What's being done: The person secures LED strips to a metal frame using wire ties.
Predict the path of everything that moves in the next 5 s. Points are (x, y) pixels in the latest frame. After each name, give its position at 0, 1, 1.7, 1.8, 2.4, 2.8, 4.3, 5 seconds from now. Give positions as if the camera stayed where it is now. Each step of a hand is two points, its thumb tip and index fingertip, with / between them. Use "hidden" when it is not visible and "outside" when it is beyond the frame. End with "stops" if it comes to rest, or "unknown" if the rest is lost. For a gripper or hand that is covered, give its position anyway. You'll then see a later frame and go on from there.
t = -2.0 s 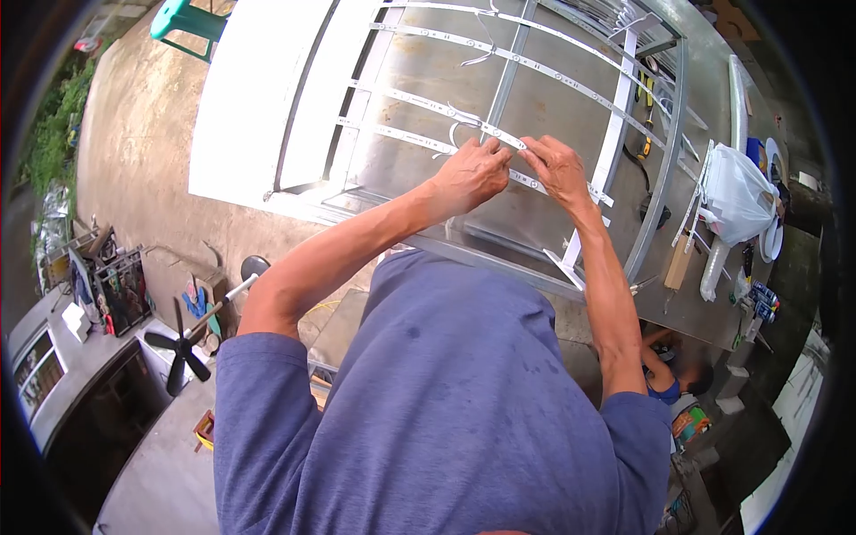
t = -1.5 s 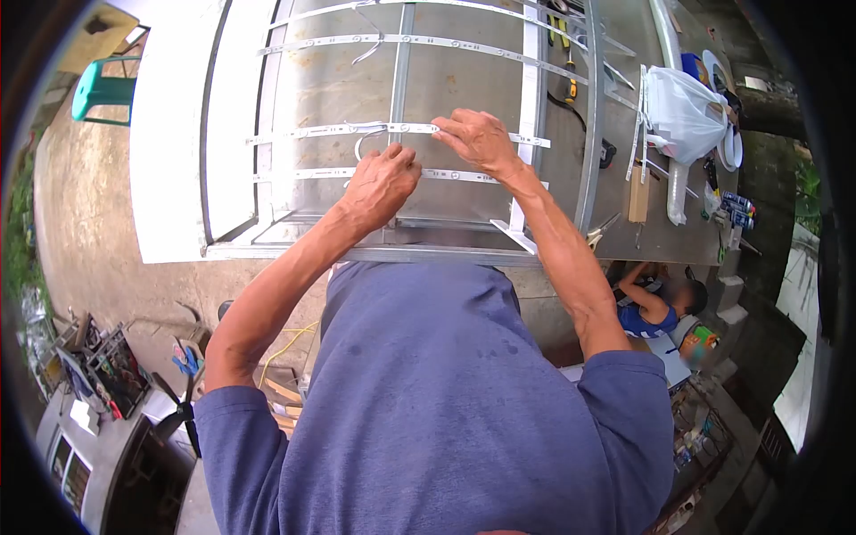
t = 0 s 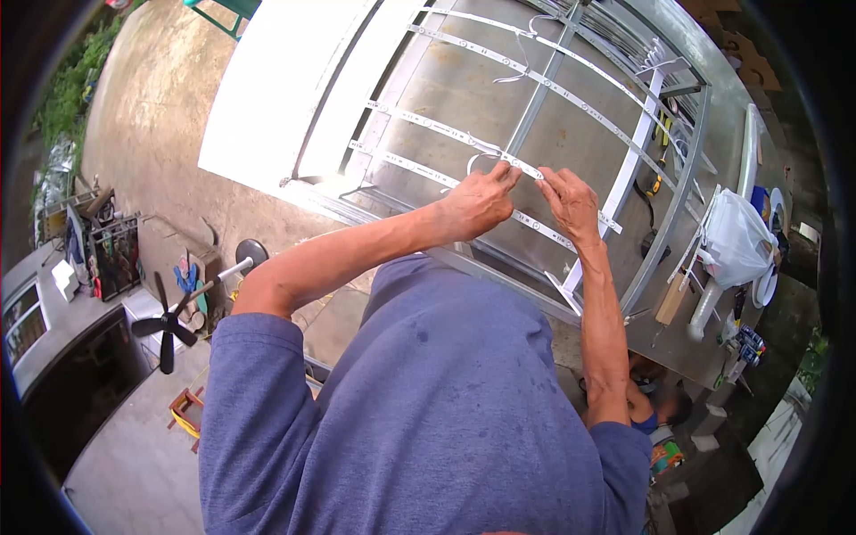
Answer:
long white LED strip: (559, 90) (559, 90) (559, 90) (559, 90) (559, 90) (559, 90) (558, 122) (555, 124)
right hand: (540, 183)/(543, 173) (544, 194)/(549, 185) (548, 195)/(551, 182) (549, 187)/(552, 174) (542, 183)/(545, 174) (542, 195)/(547, 185) (548, 115)/(541, 103) (548, 121)/(535, 108)

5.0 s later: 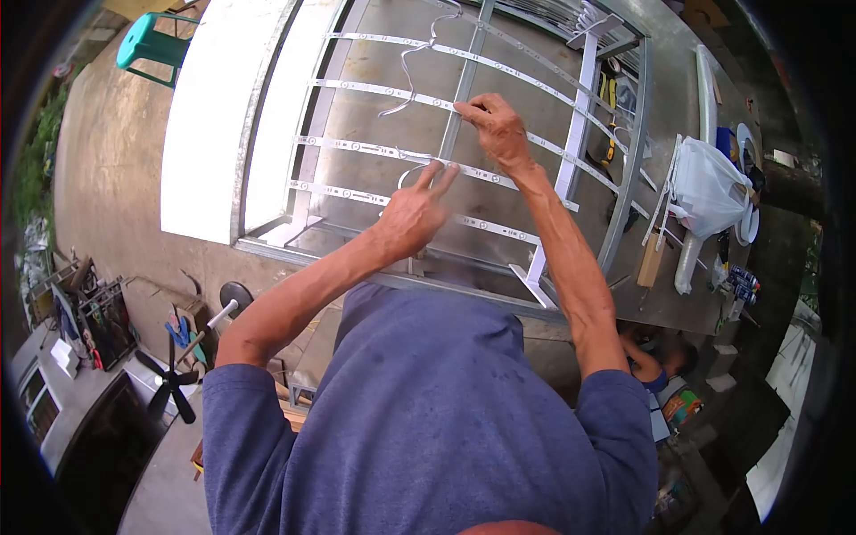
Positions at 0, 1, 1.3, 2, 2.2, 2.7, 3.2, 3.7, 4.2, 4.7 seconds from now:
left hand: (433, 214)/(437, 216) (429, 215)/(432, 215) (434, 216)/(435, 214) (431, 214)/(437, 215) (431, 214)/(437, 212) (433, 213)/(437, 213) (427, 210)/(441, 208) (437, 208)/(443, 200) (397, 184)/(398, 176) (415, 201)/(399, 181)
right hand: (475, 117)/(458, 108) (494, 73)/(488, 63) (458, 150)/(456, 140) (475, 176)/(474, 162) (477, 166)/(475, 155) (475, 168)/(476, 157) (475, 167)/(474, 154) (461, 207)/(463, 197) (458, 205)/(456, 202) (459, 206)/(457, 203)

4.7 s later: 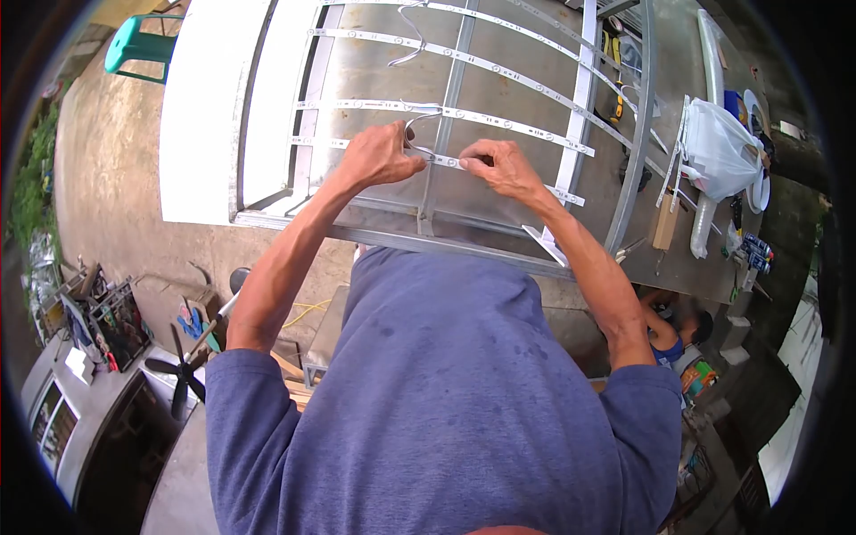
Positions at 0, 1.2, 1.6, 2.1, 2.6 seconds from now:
left hand: (420, 160)/(401, 141) (433, 165)/(421, 134) (432, 169)/(422, 138) (433, 169)/(421, 148) (432, 168)/(421, 147)
right hand: (466, 163)/(464, 161) (463, 164)/(463, 161) (461, 166)/(462, 164) (490, 114)/(491, 110) (531, 9)/outside

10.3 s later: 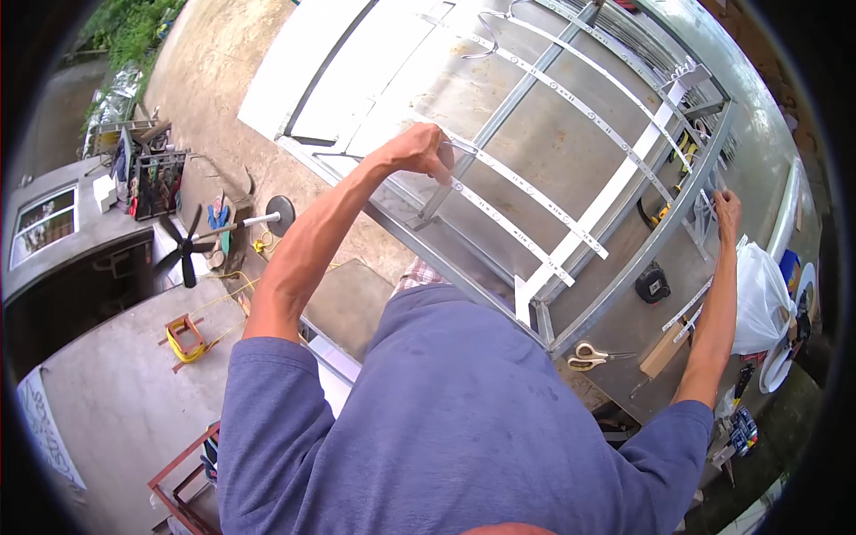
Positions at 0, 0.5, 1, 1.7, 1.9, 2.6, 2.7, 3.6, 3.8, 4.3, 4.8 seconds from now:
short white LED strip: (468, 194) (468, 194) (468, 194) (462, 188) (452, 180) (446, 179) (445, 179) (460, 188) (467, 193) (471, 195) (457, 186)
black zip tie: hidden hidden hidden (582, 260) (576, 262) (584, 267) (582, 266) (622, 307) (654, 354) (630, 373) (626, 345)
right hand: (715, 192)/(716, 197) (731, 209)/(730, 211) (760, 251)/(757, 258) (583, 279)/(586, 277) (575, 283)/(576, 283) (573, 269)/(576, 272) (572, 268)/(576, 272) (614, 280)/(617, 281) (655, 344)/(649, 336) (642, 369)/(638, 356) (623, 360)/(624, 329)

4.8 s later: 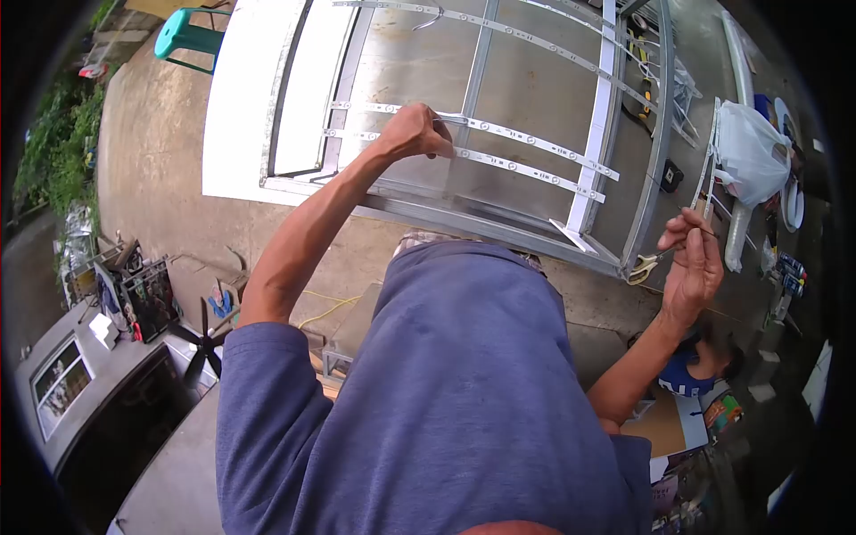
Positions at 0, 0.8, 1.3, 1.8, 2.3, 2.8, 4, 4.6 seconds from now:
black zip tie: (693, 222) (511, 148) (486, 148) (483, 148) (476, 143) (471, 146) (448, 163) (441, 162)
right hand: (697, 236)/(684, 210) (540, 148)/(539, 145) (491, 151)/(488, 154) (500, 143)/(490, 146) (493, 137)/(480, 139) (485, 142)/(477, 143) (479, 144)/(478, 136) (476, 142)/(476, 135)

